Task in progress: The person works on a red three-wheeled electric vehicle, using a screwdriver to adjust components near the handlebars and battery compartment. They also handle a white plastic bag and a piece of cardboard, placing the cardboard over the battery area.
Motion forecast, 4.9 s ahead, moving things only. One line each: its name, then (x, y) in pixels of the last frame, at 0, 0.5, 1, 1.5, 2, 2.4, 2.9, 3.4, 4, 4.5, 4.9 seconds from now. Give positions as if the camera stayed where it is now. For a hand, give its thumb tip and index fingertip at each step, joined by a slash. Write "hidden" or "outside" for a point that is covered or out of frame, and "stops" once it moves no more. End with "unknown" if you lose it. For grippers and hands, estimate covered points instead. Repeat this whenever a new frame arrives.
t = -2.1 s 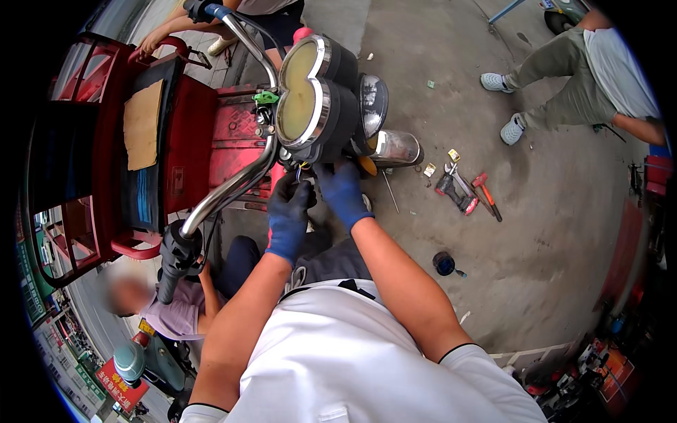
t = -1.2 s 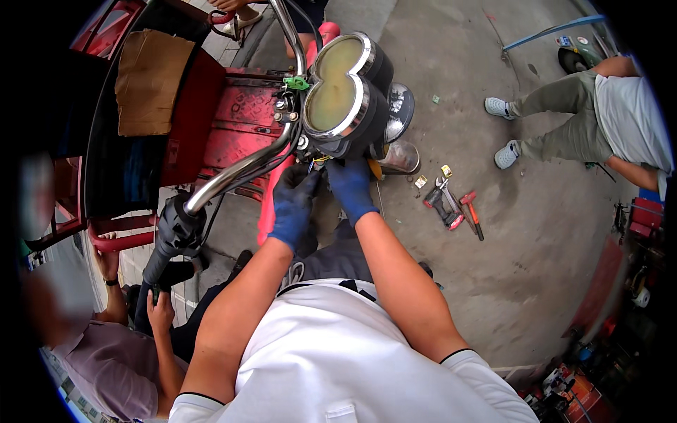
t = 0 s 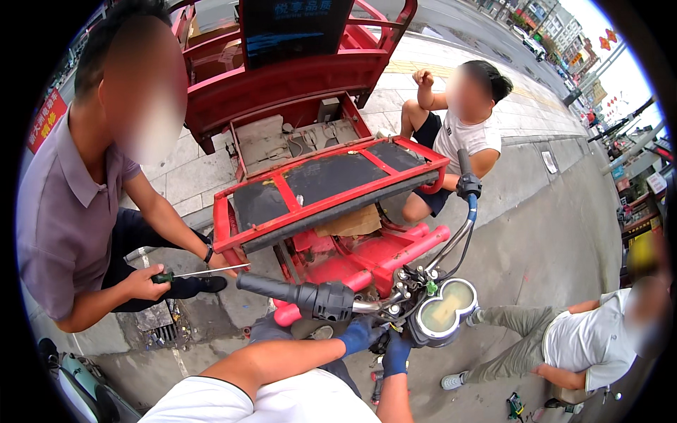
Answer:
left hand: (387, 328)/(385, 324) (386, 331)/(382, 323) (387, 330)/(381, 323) (385, 331)/(381, 322) (383, 332)/(374, 325) (382, 333)/(374, 327) (381, 332)/(373, 328) (386, 334)/(376, 328) (384, 330)/(371, 325) (382, 334)/(373, 327) (384, 334)/(377, 326)
right hand: (390, 330)/(402, 316) (386, 328)/(397, 317) (390, 326)/(396, 317) (387, 324)/(392, 317) (390, 322)/(395, 313) (386, 323)/(387, 317) (385, 322)/(382, 320) (389, 324)/(393, 315) (389, 324)/(383, 322) stops

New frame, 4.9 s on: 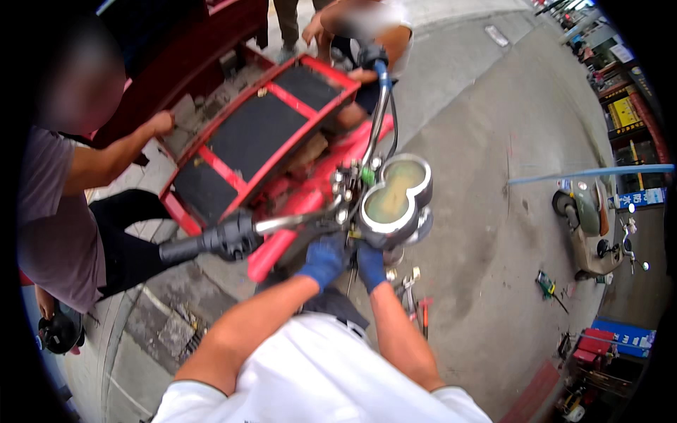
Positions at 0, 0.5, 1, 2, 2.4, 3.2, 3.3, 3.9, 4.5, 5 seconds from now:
teal folding hex key set: hidden hidden hidden (229, 261) (282, 289) (285, 317) (280, 309) (288, 302) (283, 338) (236, 322)
left hand: (354, 245)/(344, 239) (338, 244)/(335, 235) (262, 256)/(262, 253) (233, 263)/(236, 255) (264, 307)/(274, 297) (269, 331)/(284, 326) (261, 316)/(282, 312) (268, 319)/(282, 306) (271, 357)/(286, 327) (245, 307)/(265, 293)
right hand: (356, 238)/(353, 233) (356, 237)/(353, 237) (367, 266)/(366, 263) (318, 265)/(317, 265) (314, 283)/(321, 270) (290, 323)/(306, 313) (291, 318)/(307, 309) (304, 326)/(321, 297) (272, 333)/(287, 302) (243, 304)/(260, 283)

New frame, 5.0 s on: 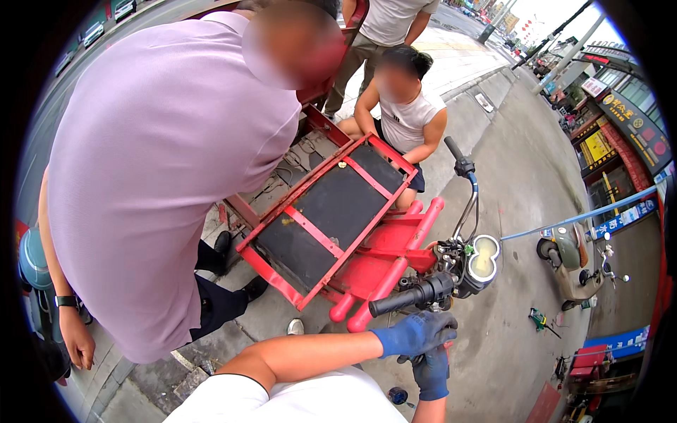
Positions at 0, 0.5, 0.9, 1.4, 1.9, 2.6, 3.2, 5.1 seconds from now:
teal folding hex key set: (421, 355) (451, 347) (473, 277) (454, 257) (455, 253) (453, 250) (451, 247) (437, 324)
left hand: (452, 335)/(450, 326) (445, 319)/(457, 296) (435, 303)/(433, 271) (435, 302)/(431, 273) (436, 303)/(435, 270) (418, 310)/(412, 279) (420, 306)/(416, 280) (425, 315)/(427, 296)
right hand: (428, 340)/(428, 326) (461, 344)/(453, 340) (478, 265)/(474, 262) (442, 254)/(447, 246) (444, 250)/(448, 244) (444, 246)/(448, 240) (443, 243)/(444, 241) (437, 340)/(442, 315)

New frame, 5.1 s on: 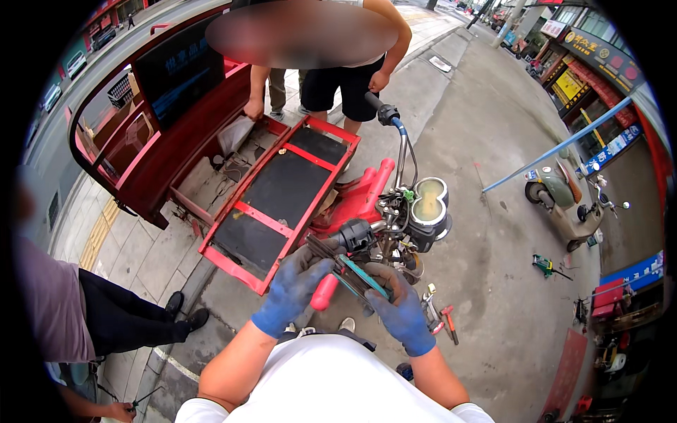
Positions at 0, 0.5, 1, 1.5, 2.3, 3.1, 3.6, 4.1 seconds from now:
teal folding hex key set: (360, 276) (375, 284) (395, 277) (374, 269) (385, 263) (394, 269) (381, 263) (370, 258)
left hand: (331, 265)/(336, 246) (344, 286)/(351, 267) (322, 259)/(332, 238) (371, 248)/(376, 239) (368, 196)/(374, 190) (395, 207)/(398, 204) (381, 218)/(380, 214) (372, 220)/(363, 210)
right hand: (368, 296)/(370, 267) (382, 298)/(395, 265) (415, 281)/(432, 258) (396, 266)/(404, 242) (383, 243)/(376, 206) (403, 257)/(398, 234) (380, 266)/(390, 218) (389, 270)/(385, 256)

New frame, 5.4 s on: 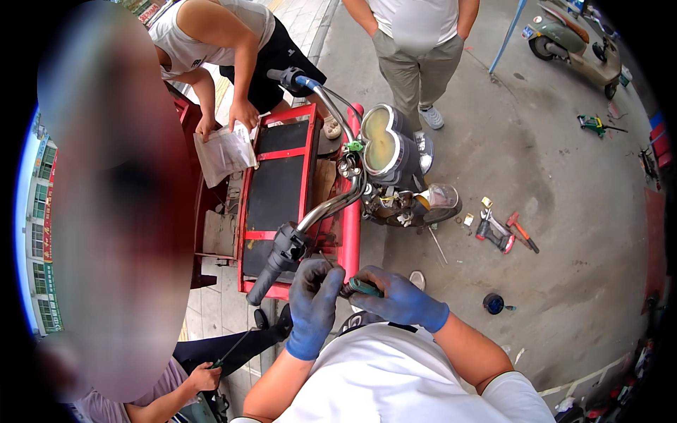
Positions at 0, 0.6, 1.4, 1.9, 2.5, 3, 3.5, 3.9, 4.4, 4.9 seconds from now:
teal folding hex key set: (362, 288) (338, 276) (291, 264) (307, 267) (257, 298) (234, 256) (265, 258) hidden hidden hidden
left hand: (333, 274)/(329, 274) (263, 276)/(249, 258) (264, 274)/(228, 251) (277, 280)/(248, 250) (247, 319)/(248, 275) (232, 264)/(238, 249) (264, 262)/(267, 254) (278, 253)/(278, 249) (276, 254)/(276, 252) (270, 251)/(272, 245)
right hand: (353, 305)/(347, 290) (331, 279)/(328, 278) (292, 277)/(291, 266) (311, 275)/(309, 267) (260, 309)/(252, 282) (308, 271)/(341, 256) (297, 260)/(326, 258) (290, 262)/(332, 263) (285, 260)/(328, 257) (282, 254)/(328, 254)

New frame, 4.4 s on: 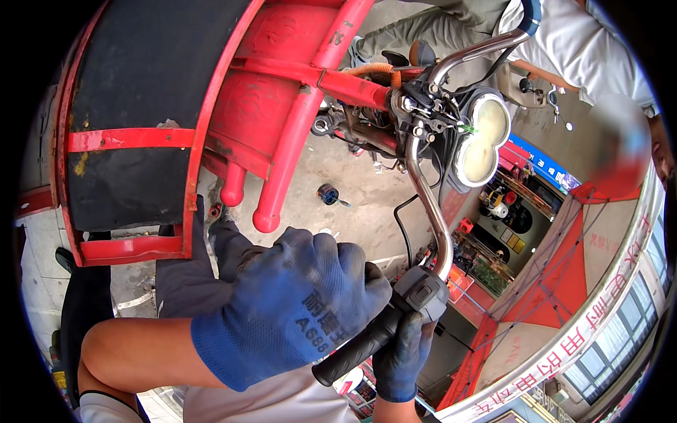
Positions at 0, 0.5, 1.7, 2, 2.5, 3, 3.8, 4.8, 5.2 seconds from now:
teal folding hex key set: hidden hidden (332, 352) (387, 407) outside (382, 422) (336, 278) (308, 289) (298, 293)
left hand: (340, 289)/(342, 286) (371, 306)/(379, 296) (363, 301)/(393, 266) (428, 399)/(436, 342) outside/(397, 382) (404, 416)/(421, 389) (361, 292)/(352, 281) (376, 300)/(370, 284) (373, 297)/(374, 279)
right hand: (419, 318)/(424, 282) (418, 312)/(426, 280) (420, 303)/(438, 276) (373, 401)/(407, 414) (393, 421)/outside (447, 409)/(449, 406) (408, 312)/(395, 278) (411, 318)/(395, 285) (408, 307)/(397, 278)

